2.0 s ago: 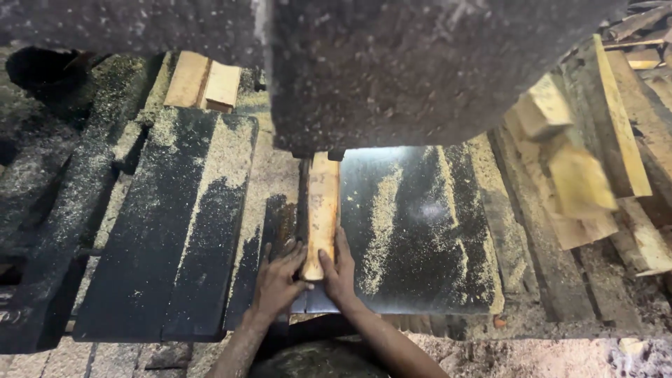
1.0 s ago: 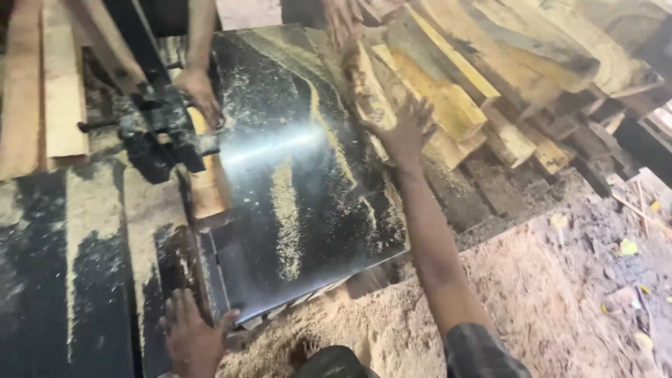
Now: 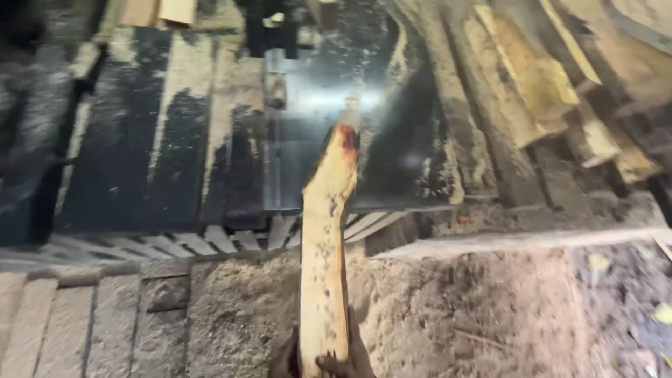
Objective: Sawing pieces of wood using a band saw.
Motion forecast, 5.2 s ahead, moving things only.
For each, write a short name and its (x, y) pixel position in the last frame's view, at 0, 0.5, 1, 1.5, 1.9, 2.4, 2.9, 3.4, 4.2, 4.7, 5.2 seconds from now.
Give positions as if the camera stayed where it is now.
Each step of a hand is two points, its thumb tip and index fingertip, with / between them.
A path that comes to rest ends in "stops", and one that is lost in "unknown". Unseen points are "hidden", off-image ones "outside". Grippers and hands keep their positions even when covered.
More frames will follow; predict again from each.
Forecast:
short straight wood piece: (393, 99) (393, 99) (393, 99) (393, 99) (398, 111) (316, 256) (260, 161) (248, 118) (264, 13) (312, 35) (312, 35)
crooked wood piece with red tip: (326, 252) (288, 163) (286, 131) (293, 65) (293, 79) (293, 79) (293, 79) (293, 79) (293, 79) (420, 119) (323, 261)
left hand: (322, 339)/(301, 300) (287, 266)/(273, 246) (285, 219)/(277, 200) (286, 128)/(279, 113) (304, 215)/(282, 180) (345, 346)/(325, 300) (286, 268)/(275, 249) (283, 222)/(275, 203) (285, 141)/(280, 129) (301, 210)/(284, 183) (327, 345)/(323, 309)
right hand: (323, 353)/(345, 305) (302, 225)/(314, 208) (313, 183)/(321, 172) (313, 104)/(315, 96) (400, 154)/(423, 131) (313, 307)/(353, 256) (272, 233)/(300, 191) (271, 191)/(299, 155) (306, 121)/(307, 114) (404, 156)/(429, 136) (304, 312)/(340, 255)

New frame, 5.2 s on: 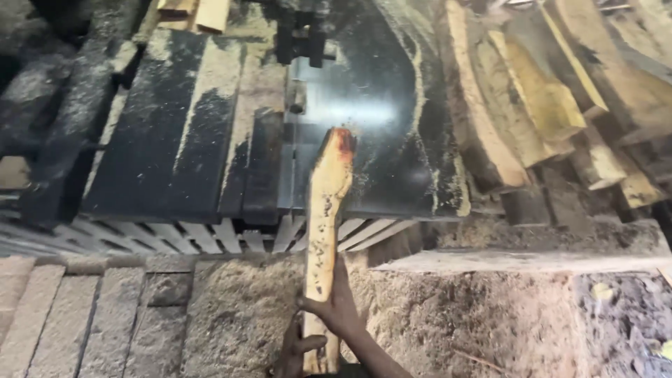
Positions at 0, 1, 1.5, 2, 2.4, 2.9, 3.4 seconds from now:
short straight wood piece: (333, 29) (333, 29) (333, 29) (333, 29) (351, 93) (242, 144) (261, 65)
crooked wood piece with red tip: (324, 244) (263, 93) (289, 33) (307, 4) stops
left hand: (318, 336)/(316, 302) (288, 174)/(274, 161) (280, 179)/(281, 162) (279, 146)/(272, 128) (321, 242)/(296, 210) (299, 280)/(296, 273) (307, 228)/(281, 194)
right hand: (299, 300)/(337, 248) (284, 145)/(300, 133) (316, 148)/(314, 141) (356, 105)/(367, 93) (353, 189)/(374, 183) (263, 224)/(303, 180) (273, 179)/(311, 143)

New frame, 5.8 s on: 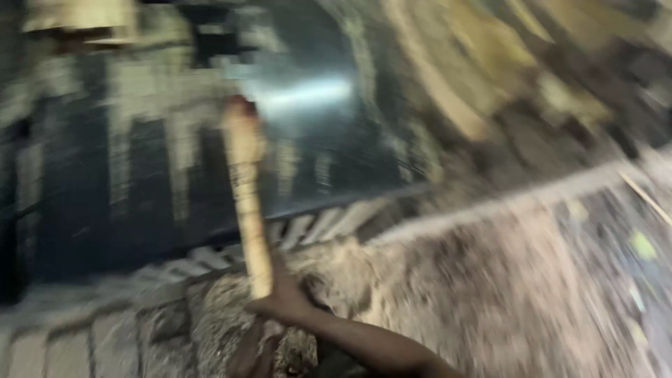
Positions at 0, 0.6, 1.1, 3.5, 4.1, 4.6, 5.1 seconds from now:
crooked wood piece with red tip: (248, 202) (156, 98) (175, 42) hidden hidden hidden hidden
long curved wood plank: (435, 68) (435, 68) (435, 68) (278, 232) (275, 201) (272, 177) (262, 165)
right hand: (263, 294)/(290, 232) (241, 224)/(259, 174) (254, 169)/(248, 166) outside/(307, 345) unknown

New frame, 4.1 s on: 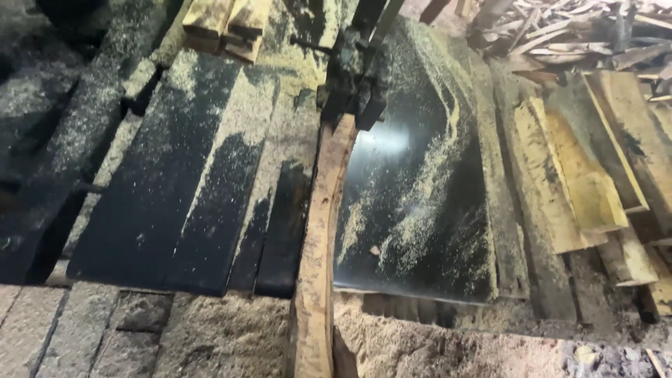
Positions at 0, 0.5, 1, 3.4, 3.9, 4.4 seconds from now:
long curved wood plank: (307, 292) (327, 227) (337, 237) outside (317, 284) (317, 220)

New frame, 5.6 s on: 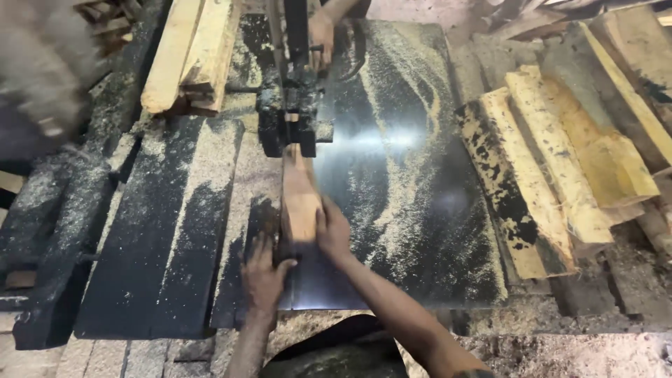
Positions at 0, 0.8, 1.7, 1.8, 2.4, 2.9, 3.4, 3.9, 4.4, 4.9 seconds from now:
long curved wood plank: (300, 184) (343, 78) (343, 78) (343, 78) hidden hidden hidden hidden hidden hidden
thick wood slab with black patches: (514, 184) (494, 185) (316, 353) (309, 332) (300, 284) (294, 242) (293, 183) (309, 134) (426, 191) (426, 191)
pale yellow wood block: (559, 155) (559, 155) (559, 155) (559, 155) (559, 155) (559, 155) (559, 155) (559, 155) (533, 177) (371, 319)
left hand: (297, 266)/(272, 238) (274, 269)/(258, 247) outside outside/(301, 372) (298, 353)/(284, 328) (293, 305)/(283, 287) (277, 222)/(275, 211) (279, 181)/(264, 173) (282, 302)/(260, 275) (350, 372)/(345, 354)
right hand: (321, 208)/(326, 194) (483, 218)/(525, 184) outside/(352, 372) outside/(346, 346) (311, 337)/(342, 301) (310, 289)/(336, 258) (316, 205)/(333, 189) (319, 172)/(327, 154) (536, 243)/(569, 219) outside/(394, 331)

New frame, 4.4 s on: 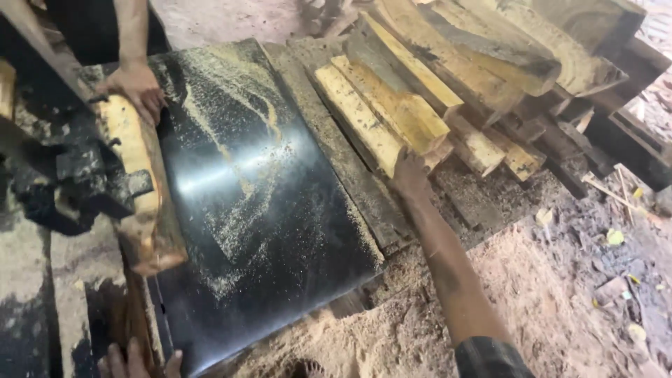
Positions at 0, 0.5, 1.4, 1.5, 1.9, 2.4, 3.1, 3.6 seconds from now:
pale yellow wood block: (359, 121) (258, 308) (279, 367) (276, 358) (222, 368) (183, 370) (176, 328) (158, 291)
left hand: (179, 344)/(137, 331) (274, 369)/(268, 355) outside outside outside outside outside outside/(203, 358)
right hand: (387, 176)/(402, 146) (278, 376)/(296, 309) outside outside outside/(270, 376) outside/(254, 366) outside/(243, 345) (204, 370)/(228, 306)

